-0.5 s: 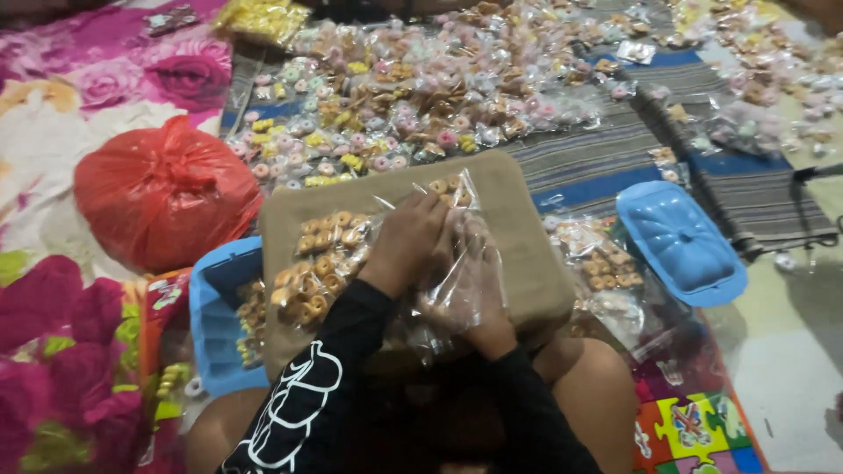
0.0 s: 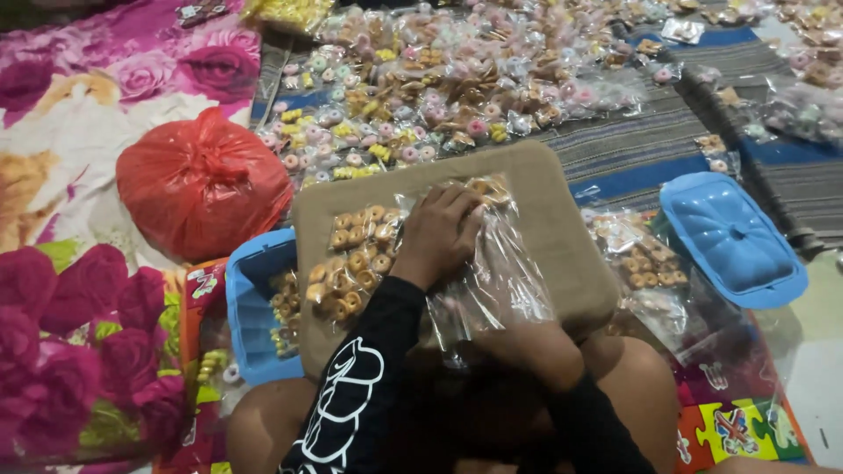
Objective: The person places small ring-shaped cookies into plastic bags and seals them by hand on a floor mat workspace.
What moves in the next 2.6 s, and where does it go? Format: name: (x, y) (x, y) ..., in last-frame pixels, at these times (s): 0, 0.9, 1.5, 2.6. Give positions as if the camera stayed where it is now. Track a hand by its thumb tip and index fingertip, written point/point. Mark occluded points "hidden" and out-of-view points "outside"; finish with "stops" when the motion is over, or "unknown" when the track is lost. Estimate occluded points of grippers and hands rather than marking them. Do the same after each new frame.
small packet of ring cookies: (335, 295) hidden hidden (429, 300)
left hand: (479, 213)/(479, 202) (414, 273)/(408, 245) (409, 279)/(367, 222) (416, 308)/(428, 271)
right hand: (444, 305)/(476, 247) (547, 247)/(545, 270) (559, 246)/(550, 262) (540, 304)/(551, 268)

